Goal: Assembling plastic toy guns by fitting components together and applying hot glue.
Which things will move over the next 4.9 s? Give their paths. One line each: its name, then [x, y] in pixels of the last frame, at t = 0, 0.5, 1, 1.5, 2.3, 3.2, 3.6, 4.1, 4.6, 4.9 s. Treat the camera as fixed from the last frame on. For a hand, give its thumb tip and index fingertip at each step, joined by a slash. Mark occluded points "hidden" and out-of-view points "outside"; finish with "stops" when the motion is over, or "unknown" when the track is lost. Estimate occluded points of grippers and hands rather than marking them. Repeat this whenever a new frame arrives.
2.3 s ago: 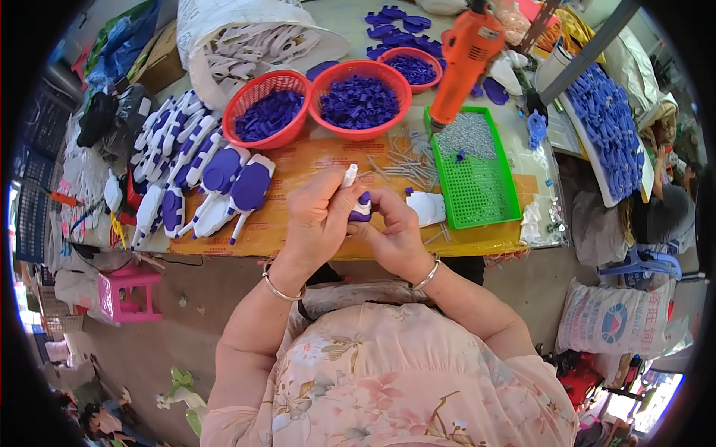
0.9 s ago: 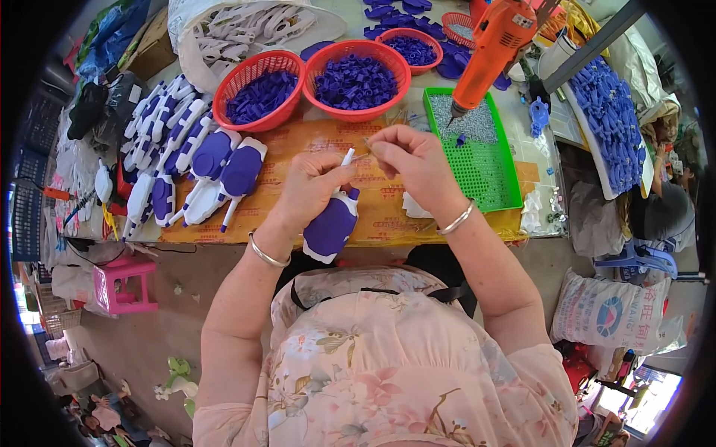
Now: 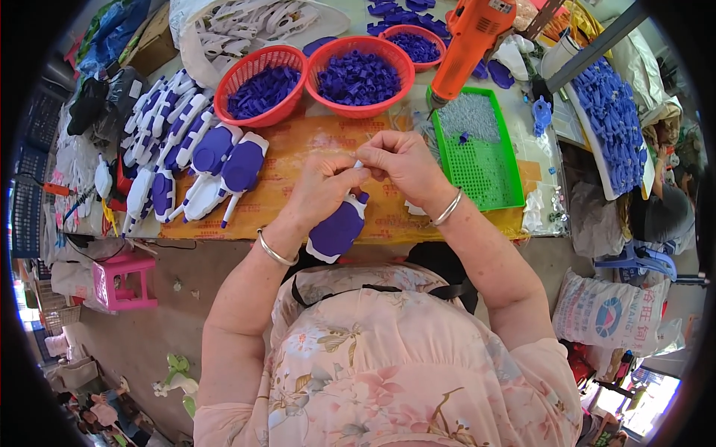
white and purple plastic toy gun: [337, 223] [336, 211] [337, 187] [338, 193] [342, 186] [344, 206] [347, 201] [343, 203] [341, 189] [346, 194]
left hand: [366, 172]/[373, 178] [352, 157]/[353, 170] [309, 134]/[322, 141] [300, 160]/[315, 161] [323, 197]/[326, 172] [340, 228]/[328, 164] [337, 228]/[324, 161] [335, 219]/[321, 170] [319, 208]/[315, 174] [322, 193]/[330, 173]
right hand: [359, 151]/[358, 156] [387, 154]/[375, 155] [356, 209]/[352, 212] [375, 197]/[357, 202] [376, 204]/[381, 188] [392, 202]/[369, 204] [393, 199]/[377, 193] [386, 206]/[377, 195] [380, 211]/[378, 197] [385, 213]/[377, 205]

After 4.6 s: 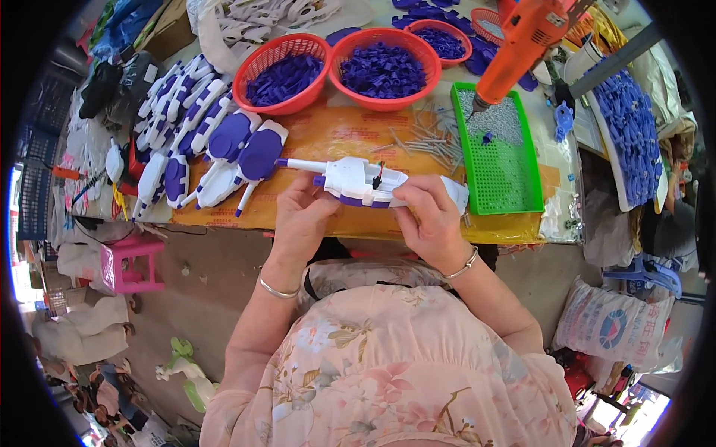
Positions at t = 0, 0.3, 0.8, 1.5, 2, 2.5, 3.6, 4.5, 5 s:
white and purple plastic toy gun: [361, 182] [367, 188] [363, 188] [370, 188] [377, 187] [377, 191] [321, 187] [374, 189] [385, 202]
orange electric screwdriver: [519, 49] [519, 49] [519, 49] [519, 49] [500, 49] [526, 98] [549, 157] [561, 134] [495, 106]
left hand: [338, 200]/[335, 165] [342, 185]/[350, 166] [332, 194]/[323, 187] [357, 209]/[356, 191] [363, 208]/[361, 185] [359, 219]/[356, 191] [487, 179]/[508, 152] [359, 210]/[359, 177] [365, 219]/[372, 191]
right hand: [400, 207]/[399, 193] [404, 209]/[397, 201] [398, 206]/[400, 189] [402, 206]/[400, 199] [498, 64]/[500, 38] [522, 150]/[465, 98] [542, 188]/[467, 159] [552, 175]/[504, 123] [455, 132]/[454, 121]

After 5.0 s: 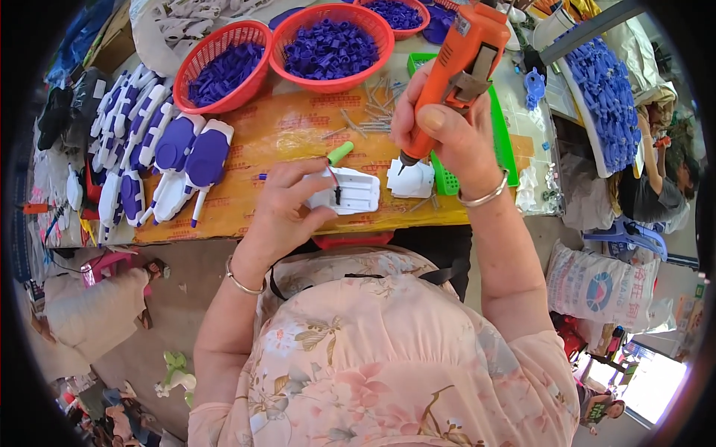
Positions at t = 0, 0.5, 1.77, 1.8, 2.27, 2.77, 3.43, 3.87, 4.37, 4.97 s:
orange electric screwdriver: [456, 78] [426, 77] [486, 123] [485, 123] [460, 110] [426, 97] [431, 93] [380, 37] [402, 38] [373, 39]
left hand: [326, 212]/[328, 181] [329, 218]/[338, 184] [362, 202]/[359, 198] [361, 201]/[359, 197] [341, 207]/[332, 179] [340, 214]/[339, 181] [339, 215]/[337, 182] [344, 216]/[336, 180] [325, 191]/[315, 171] [294, 180]/[287, 173]
right hand: [411, 111]/[410, 98] [366, 105]/[383, 92] [429, 179]/[421, 122] [428, 179]/[420, 122] [386, 144]/[401, 116] [349, 133]/[373, 106] [343, 147]/[366, 112] [323, 59]/[337, 47] [338, 52]/[348, 44] [321, 56]/[337, 49]

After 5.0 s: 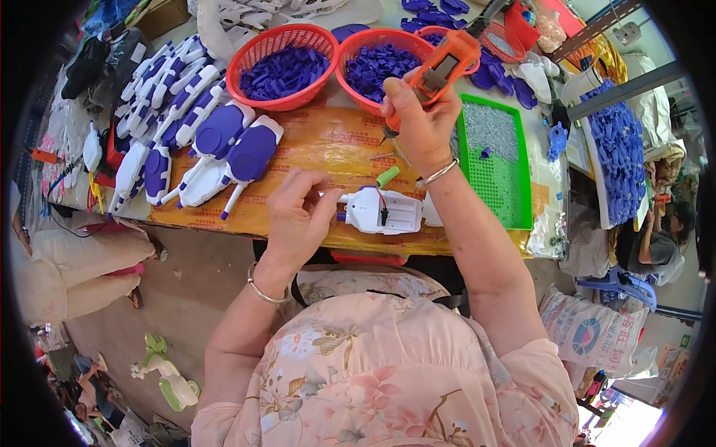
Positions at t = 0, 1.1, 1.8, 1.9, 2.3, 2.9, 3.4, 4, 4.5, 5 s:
orange electric screwdriver: [434, 76] [526, 164] [522, 170] [521, 172] [517, 174] [492, 179] [491, 178] [497, 182] [524, 199] [542, 219]
left hand: [336, 193]/[331, 185] [381, 219]/[381, 216] [386, 222]/[381, 221] [386, 223]/[381, 222] [382, 226]/[379, 209] [369, 236]/[381, 203] unknown
right hand: [389, 83]/[403, 79] [514, 185]/[484, 146] [510, 200]/[473, 142] [509, 203]/[472, 145] [480, 206]/[466, 155] [423, 210]/[441, 176] [425, 204]/[441, 176] [426, 219]/[444, 176] [506, 249]/[471, 187] [572, 285]/[509, 173]

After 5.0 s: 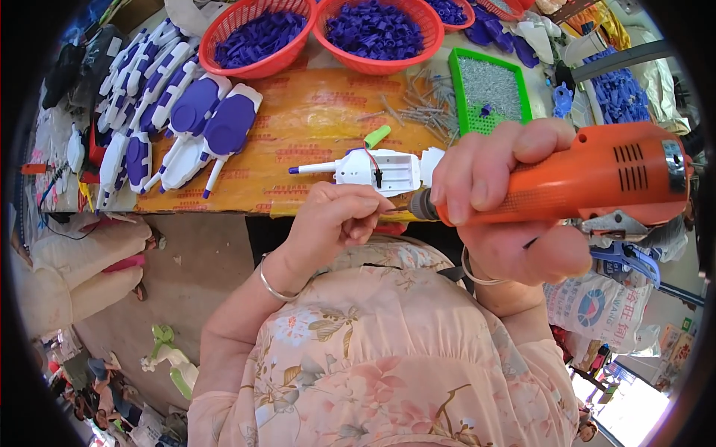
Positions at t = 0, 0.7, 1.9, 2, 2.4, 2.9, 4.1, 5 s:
white and purple plastic toy gun: [376, 171] [376, 171] [376, 173] [378, 172] [378, 173] [378, 173] [376, 172] [391, 176]
orange electric screwdriver: [565, 179] [542, 183] [510, 135] [503, 135] [495, 136] [497, 138] [549, 157] [562, 192]
left hand: [371, 201]/[388, 207] [369, 193]/[391, 213] [362, 203]/[355, 182] [365, 199]/[368, 165] [364, 200]/[372, 164] [363, 201]/[373, 164] [349, 200]/[358, 162] [398, 224]/[396, 211]
right hand: [603, 266]/[519, 122] [511, 283]/[477, 142] [427, 173]/[446, 127] [415, 167]/[441, 124] [426, 170]/[437, 136] [423, 170]/[436, 130] [497, 183]/[504, 137] [526, 236]/[509, 166]

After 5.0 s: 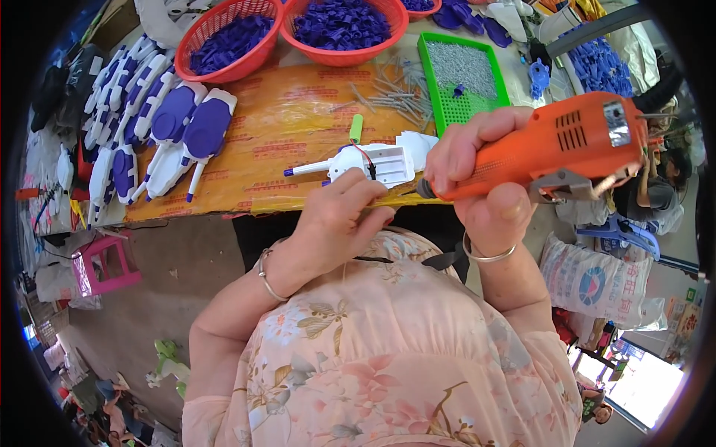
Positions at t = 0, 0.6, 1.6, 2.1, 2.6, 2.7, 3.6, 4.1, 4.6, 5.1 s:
white and purple plastic toy gun: [370, 165] [370, 165] [361, 177] [343, 180] [363, 175] [364, 172] [358, 167] [351, 159] [349, 169] [339, 179]
orange electric screwdriver: [537, 151] [515, 145] [413, 89] [398, 100] [414, 103] [425, 107] [485, 138] [466, 114] [422, 106] [409, 124]
left hand: [379, 211]/[375, 198] [378, 211]/[377, 196] [355, 195]/[347, 160] [357, 191]/[350, 159] [354, 193]/[347, 159] [353, 193]/[346, 158] [343, 196]/[333, 161] [340, 191]/[335, 176] [340, 193]/[334, 148] [346, 187]/[345, 156]
right hand: [500, 198]/[479, 134] [464, 212]/[457, 120] [316, 153]/[354, 106] [305, 157]/[338, 155] [330, 162]/[362, 112] [340, 162]/[371, 106] [422, 215]/[416, 112] [390, 192]/[390, 130] [325, 173]/[360, 105] [310, 167]/[341, 154]

